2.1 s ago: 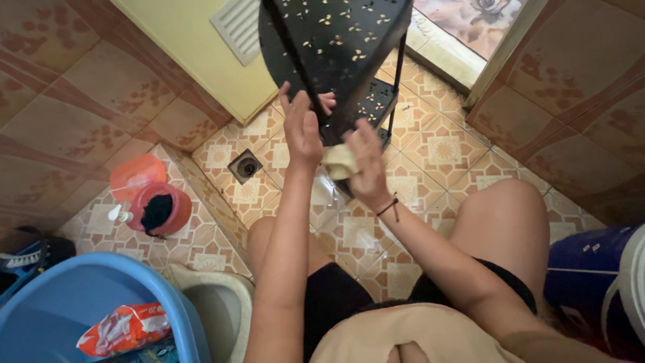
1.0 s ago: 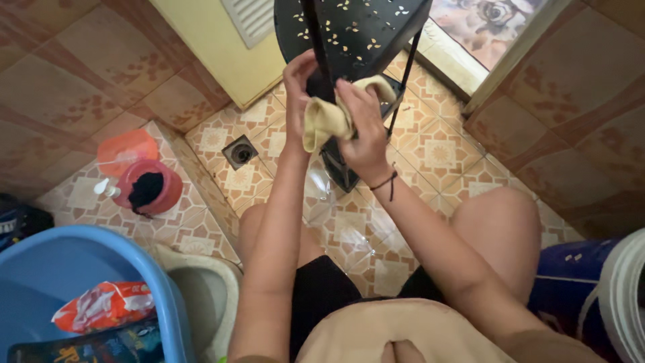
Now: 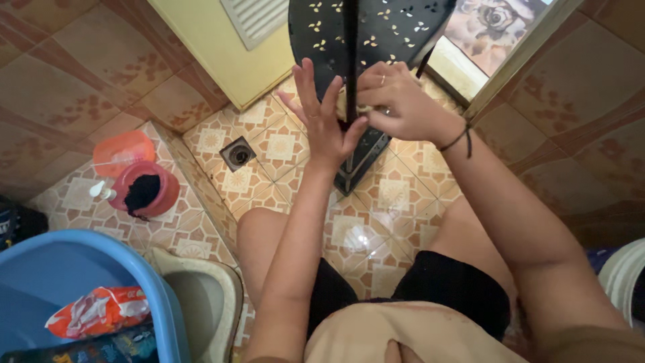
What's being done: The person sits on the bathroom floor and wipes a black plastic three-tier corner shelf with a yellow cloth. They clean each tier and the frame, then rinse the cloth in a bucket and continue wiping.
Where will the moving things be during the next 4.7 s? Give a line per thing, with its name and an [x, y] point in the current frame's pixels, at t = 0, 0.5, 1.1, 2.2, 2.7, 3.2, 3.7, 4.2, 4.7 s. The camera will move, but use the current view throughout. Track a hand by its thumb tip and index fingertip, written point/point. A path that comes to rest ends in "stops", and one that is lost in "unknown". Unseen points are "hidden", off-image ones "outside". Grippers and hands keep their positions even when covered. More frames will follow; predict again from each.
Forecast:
black plastic corner shelf: [368, 61] [364, 59] [372, 65] [370, 66] [372, 62] [368, 84] [404, 78] [403, 99] [371, 91]
yellow cloth: [355, 105] [406, 75] [418, 89] [365, 111] [376, 125] [414, 113] [539, 50] [577, 38] [451, 16]
left hand: [368, 117]/[339, 78] [352, 99]/[333, 72] [366, 105]/[355, 95] [357, 93]/[358, 85] [354, 95]/[346, 52] [302, 71]/[276, 46] outside [306, 87]/[309, 90] [308, 97]/[305, 94]
right hand: [375, 114]/[366, 110] [355, 104]/[344, 99] [372, 113]/[367, 106] [369, 134]/[374, 96] [396, 113]/[393, 68] [439, 82]/[429, 89] [585, 20]/[578, 11] [602, 29]/[617, 11] [472, 12]/[477, 3]

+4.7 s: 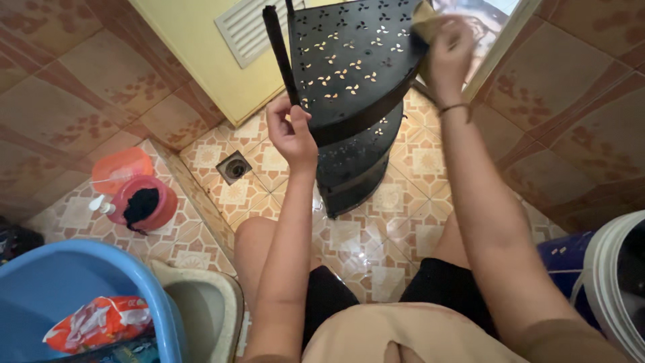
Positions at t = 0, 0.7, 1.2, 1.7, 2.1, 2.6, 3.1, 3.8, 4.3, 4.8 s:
yellow cloth: [427, 30] [386, 111] [364, 102] [373, 125] [455, 56] [404, 91] [394, 65] [379, 24] [427, 72] [376, 127]
left hand: [295, 109]/[292, 106] [290, 117]/[294, 106] [294, 121]/[298, 112] [296, 117]/[300, 114] [288, 119]/[292, 104] [285, 116]/[287, 97] [303, 116]/[304, 114] [303, 114]/[306, 113] [305, 113]/[310, 114] [278, 122]/[312, 110]
right hand: [446, 26]/[450, 18] [318, 127]/[314, 114] [329, 133]/[308, 126] [354, 152]/[345, 147] [473, 34]/[470, 25] [399, 114]/[395, 113] unknown

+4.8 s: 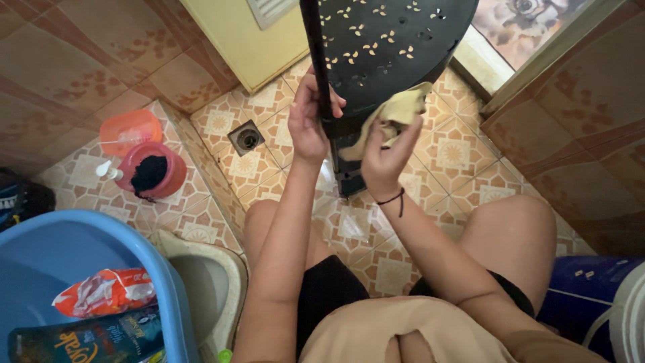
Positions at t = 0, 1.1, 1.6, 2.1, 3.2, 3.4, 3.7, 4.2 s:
black plastic corner shelf: [381, 76] [377, 67] [357, 65] [365, 73] [392, 93] [396, 83] [395, 81] [402, 86]
yellow cloth: [397, 113] [344, 105] [407, 114] hidden [423, 138] [433, 131] [402, 134] [354, 137]
left hand: [287, 103]/[327, 90] [294, 90]/[316, 64] [299, 75]/[301, 56] [303, 79]/[302, 54] [287, 72]/[301, 62] [291, 109]/[302, 92] [314, 124]/[327, 130] [321, 121]/[331, 130]
right hand: [379, 125]/[409, 108] [347, 129]/[348, 116] [446, 95]/[449, 80] unknown

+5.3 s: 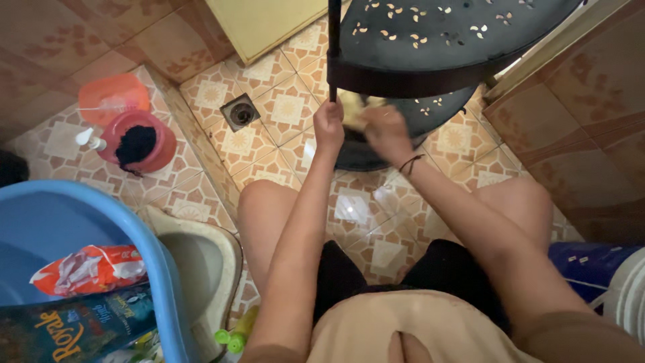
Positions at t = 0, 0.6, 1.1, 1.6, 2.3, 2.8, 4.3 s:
black plastic corner shelf: [418, 69] [412, 72] [415, 75] [401, 76] [394, 70] [399, 73] [419, 67]
yellow cloth: [358, 109] [417, 85] [360, 106] [462, 84] [459, 78] [394, 102] [382, 97]
left hand: [332, 103]/[341, 113] [332, 109]/[342, 118] [334, 103]/[344, 113] [328, 103]/[336, 113] [312, 98]/[324, 111] [321, 99]/[330, 112] [341, 105]/[345, 105]
right hand: [372, 122]/[367, 115] [370, 75]/[371, 71] [352, 123]/[351, 122] [470, 80]/[465, 68] [456, 85]/[452, 72] [397, 102]/[396, 98] [383, 102]/[378, 96]

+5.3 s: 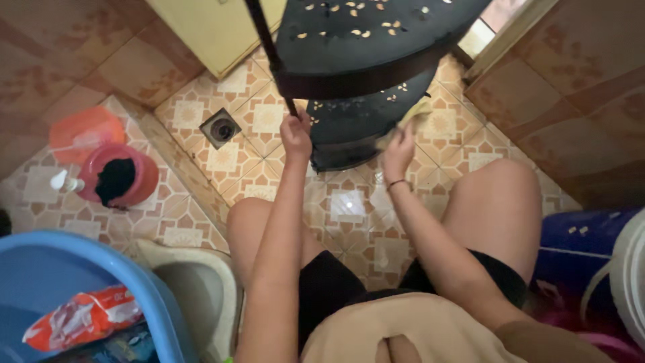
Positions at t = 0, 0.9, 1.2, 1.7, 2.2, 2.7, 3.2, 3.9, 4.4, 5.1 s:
black plastic corner shelf: [368, 71] [356, 78] [354, 79] [353, 80] [353, 84] [353, 81] [353, 82] [348, 84] [352, 87] [359, 88]
yellow cloth: [411, 121] [403, 103] [382, 115] [319, 169] [311, 177] [318, 177] [319, 172] [390, 137] [388, 135] [385, 132]
left hand: [293, 116]/[306, 124] [289, 121]/[299, 132] [287, 121]/[299, 130] [288, 121]/[301, 129] [287, 122]/[301, 129] [289, 122]/[302, 132] [286, 122]/[298, 133] [286, 123]/[299, 135] [290, 124]/[302, 134] [298, 126]/[311, 133]
right hand: [400, 128]/[409, 118] [393, 121]/[413, 100] [366, 139]/[385, 115] [329, 186]/[325, 171] [310, 149]/[307, 148] [316, 152]/[309, 155] [329, 151]/[317, 153] [416, 124]/[404, 119] [306, 157]/[305, 154] [399, 121]/[407, 119]

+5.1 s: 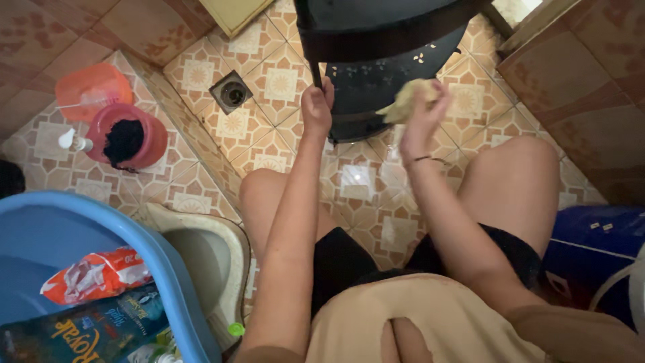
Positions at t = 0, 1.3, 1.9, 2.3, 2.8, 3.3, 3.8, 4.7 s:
black plastic corner shelf: [383, 50] [312, 25] [313, 19] [344, 23] [335, 21] [342, 25] stops
yellow cloth: [408, 101] [391, 90] [392, 86] [446, 41] outside [423, 11] outside [434, 60]
left hand: [314, 93]/[328, 101] [381, 94]/[386, 102] [397, 78]/[380, 57] [331, 106]/[315, 92] [337, 97]/[344, 95] [337, 96]/[346, 96] [342, 98]/[349, 101] [341, 101]/[348, 107]
right hand: [424, 90]/[433, 88] [392, 70]/[390, 65] [400, 68]/[403, 59] [483, 15]/[494, 2] outside outside outside [434, 65]/[450, 51]

